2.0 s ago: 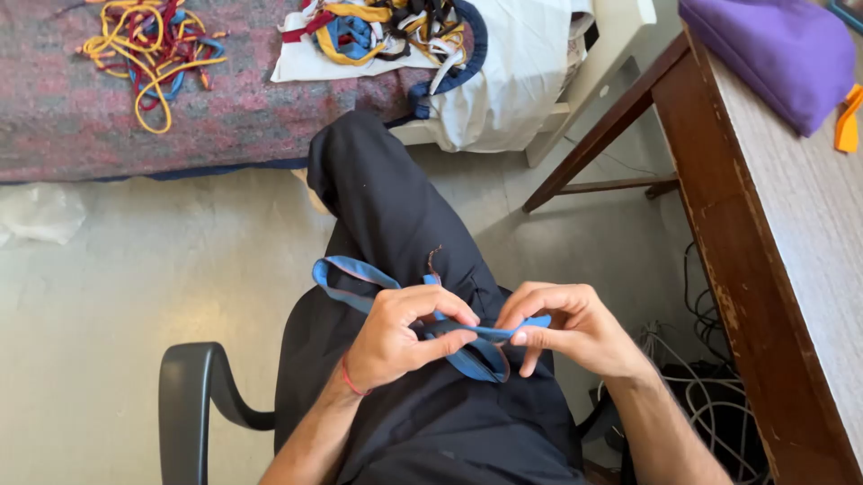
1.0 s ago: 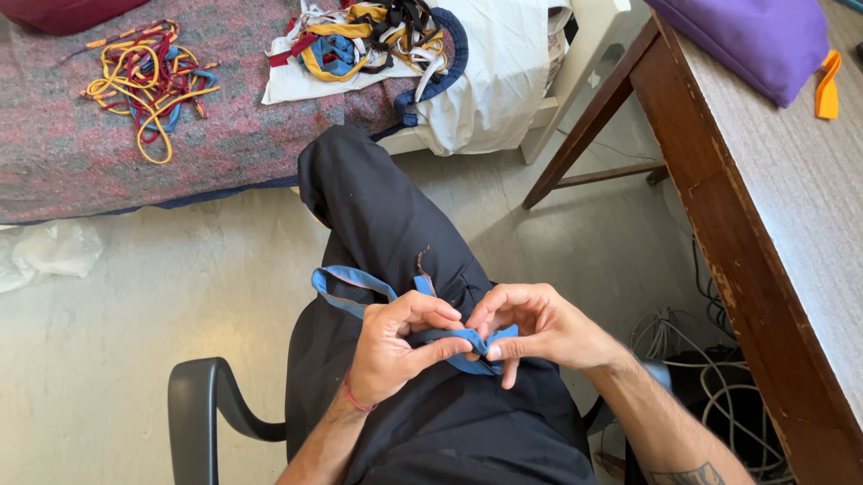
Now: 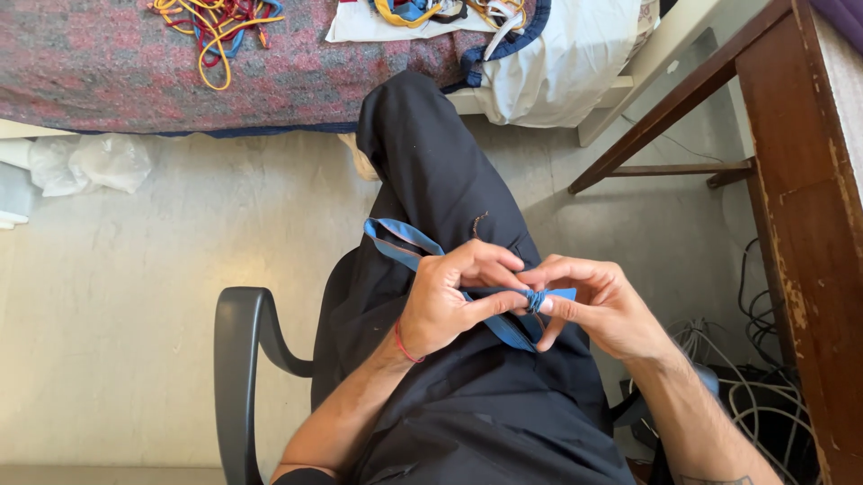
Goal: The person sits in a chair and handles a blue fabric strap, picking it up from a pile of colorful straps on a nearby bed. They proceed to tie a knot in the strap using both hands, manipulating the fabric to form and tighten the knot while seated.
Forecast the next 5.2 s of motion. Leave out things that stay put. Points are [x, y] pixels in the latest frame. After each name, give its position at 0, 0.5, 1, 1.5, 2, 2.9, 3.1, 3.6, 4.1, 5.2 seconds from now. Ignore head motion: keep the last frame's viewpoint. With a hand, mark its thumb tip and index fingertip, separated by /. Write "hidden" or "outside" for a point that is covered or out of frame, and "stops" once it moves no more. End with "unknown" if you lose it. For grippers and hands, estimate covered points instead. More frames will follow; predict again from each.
blue fabric strap: [523, 299] [522, 287] [525, 289] [503, 293] [513, 309] [523, 334] [525, 329] [520, 313] [526, 321] [514, 290]
left hand: [526, 297]/[521, 267] [514, 286]/[514, 275] [516, 286]/[520, 279] [493, 300]/[488, 277] [511, 306]/[520, 273] [520, 337]/[520, 298] [522, 320]/[510, 285] [518, 301]/[522, 296] [523, 318]/[516, 286] [500, 281]/[503, 284]
right hand: [532, 304]/[524, 287] [546, 290]/[537, 284] [546, 295]/[541, 278] [624, 291]/[622, 276] [518, 323]/[511, 296] [523, 341]/[518, 322] [527, 317]/[521, 309] [536, 311]/[534, 302] [531, 317]/[518, 308] [547, 296]/[547, 287]

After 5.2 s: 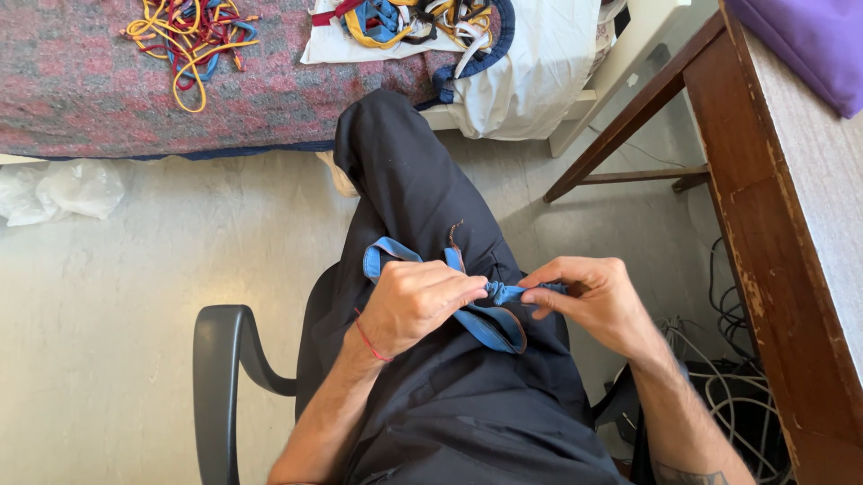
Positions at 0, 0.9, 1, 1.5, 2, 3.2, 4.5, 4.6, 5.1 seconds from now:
blue fabric strap: [492, 292] [496, 289] [496, 322] [502, 307] [499, 309] [502, 310] [486, 293] [486, 293] [479, 278]
left hand: [478, 284]/[481, 287] [488, 287]/[484, 286] [499, 292]/[497, 291] [497, 297]/[490, 293] [488, 298]/[487, 297] [496, 308]/[488, 297] [472, 291]/[474, 296] [473, 292]/[475, 294] [446, 278]/[444, 279]
right hand: [524, 296]/[523, 288] [566, 309]/[558, 272] [539, 327]/[529, 265] [511, 317]/[507, 300] [519, 310]/[511, 303] [518, 309]/[512, 302] [574, 292]/[564, 273] [582, 289]/[573, 266] [607, 283]/[603, 266]

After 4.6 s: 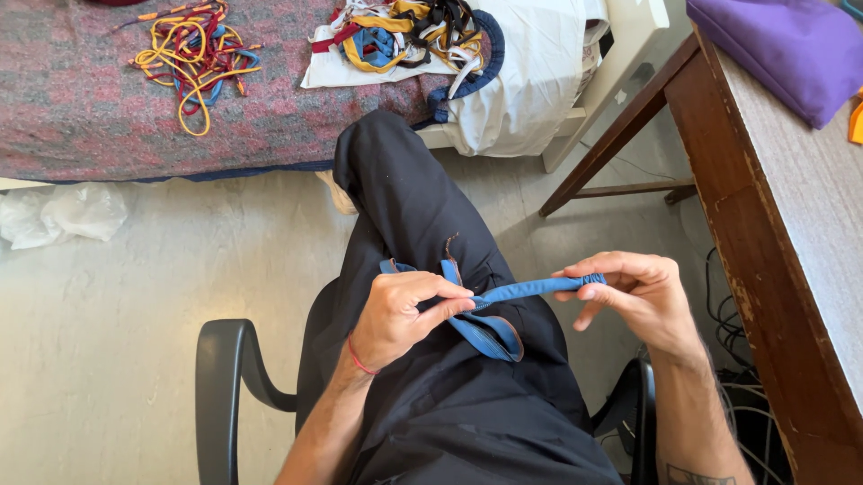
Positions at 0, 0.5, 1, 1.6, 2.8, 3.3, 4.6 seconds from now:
blue fabric strap: [483, 299] [475, 285] [476, 286] [497, 322] [493, 316] [494, 335] [478, 328]
left hand: [470, 298]/[472, 301] [443, 286]/[442, 286] [444, 287]/[443, 287] [493, 313]/[493, 308] [485, 315]/[488, 301] [492, 325]/[498, 325] [414, 302]/[433, 322]
right hand: [575, 294]/[565, 272] [598, 288]/[594, 272] [616, 276]/[620, 265] [505, 324]/[492, 307] [516, 314]/[515, 310] [498, 331]/[496, 312] [502, 347]/[499, 329]

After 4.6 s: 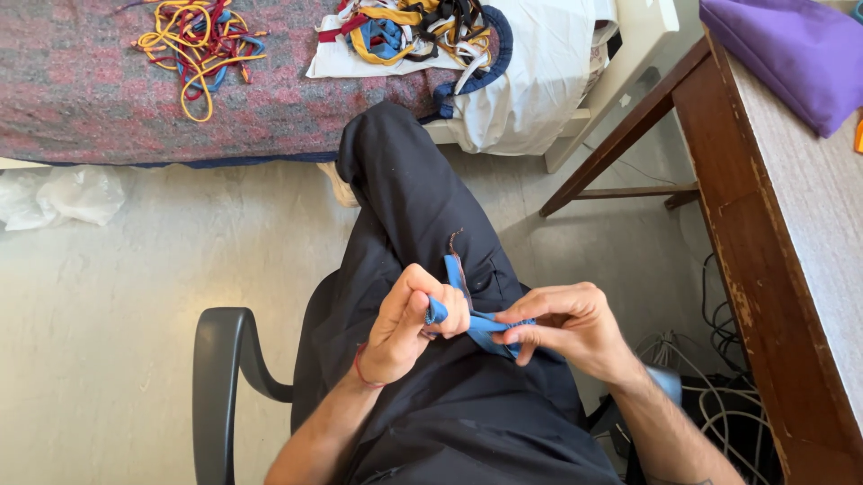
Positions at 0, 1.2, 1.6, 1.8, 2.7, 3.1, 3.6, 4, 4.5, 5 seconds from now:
blue fabric strap: [480, 325] [449, 294] [455, 287] [468, 290] [500, 302] [501, 313] [511, 335] [501, 322] [507, 327] [503, 318]
left hand: [418, 296]/[436, 317] [363, 246]/[377, 263] [386, 240]/[399, 253] [408, 244]/[424, 256] [501, 302]/[499, 284] [495, 305]/[496, 298] [510, 335]/[509, 312] [504, 322]/[494, 300] [498, 324]/[498, 314] [500, 322]/[488, 302]
right hand: [503, 344]/[501, 326] [543, 309]/[534, 293] [574, 281]/[568, 270] [590, 281]/[586, 272] [520, 306]/[506, 305] [531, 319]/[520, 313] [512, 336]/[503, 318] [517, 319]/[510, 315] [514, 324]/[510, 311] [519, 313]/[509, 308]

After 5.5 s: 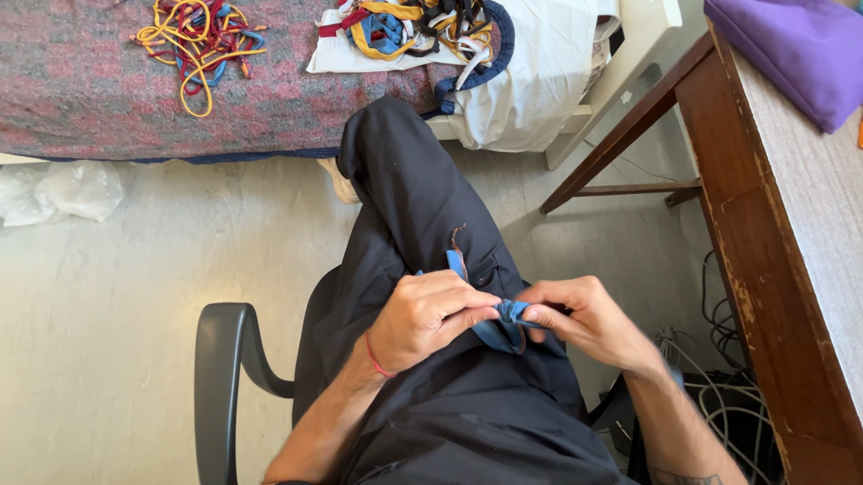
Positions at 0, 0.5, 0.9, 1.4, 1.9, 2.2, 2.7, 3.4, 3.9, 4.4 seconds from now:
blue fabric strap: [504, 313] [482, 284] [479, 273] [413, 296] [481, 301] [506, 312] [513, 313] [515, 328] [518, 327] [549, 250]
left hand: [491, 304]/[496, 306] [455, 285]/[451, 276] [430, 275]/[430, 268] [364, 246]/[363, 247] [471, 299]/[468, 291] [500, 308]/[496, 297] [508, 314]/[510, 294] [507, 330]/[506, 326] [518, 328]/[517, 301] [394, 276]/[385, 269]
right hand: [522, 309]/[510, 305] [593, 289]/[593, 292] [611, 293]/[614, 267] [688, 273]/[691, 267] [558, 311]/[566, 246] [531, 321]/[526, 283] [549, 310]/[540, 324] [528, 330]/[526, 341] [517, 337]/[508, 323] [695, 253]/[686, 234]

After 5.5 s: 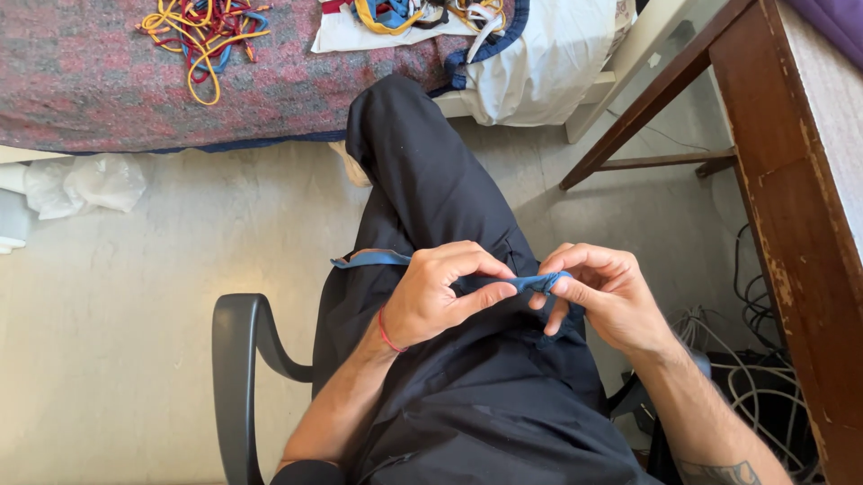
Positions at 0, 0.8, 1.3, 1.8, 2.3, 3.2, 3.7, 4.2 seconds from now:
blue fabric strap: [525, 284] [526, 318] [521, 300] [521, 291] [510, 273] [469, 291] [421, 278] [427, 259]
left hand: [512, 288]/[512, 280] [522, 319]/[528, 301] [515, 302]/[511, 294] [507, 294]/[509, 283] [460, 268]/[455, 262] [375, 288]/[394, 293] [326, 257]/[345, 276] [319, 248]/[338, 257]
right hand: [550, 285]/[543, 279] [526, 326]/[517, 297] [531, 307]/[523, 293] [529, 297]/[517, 289] [585, 286]/[577, 290] [577, 305]/[571, 291] [551, 286]/[548, 248] [470, 322]/[460, 289]

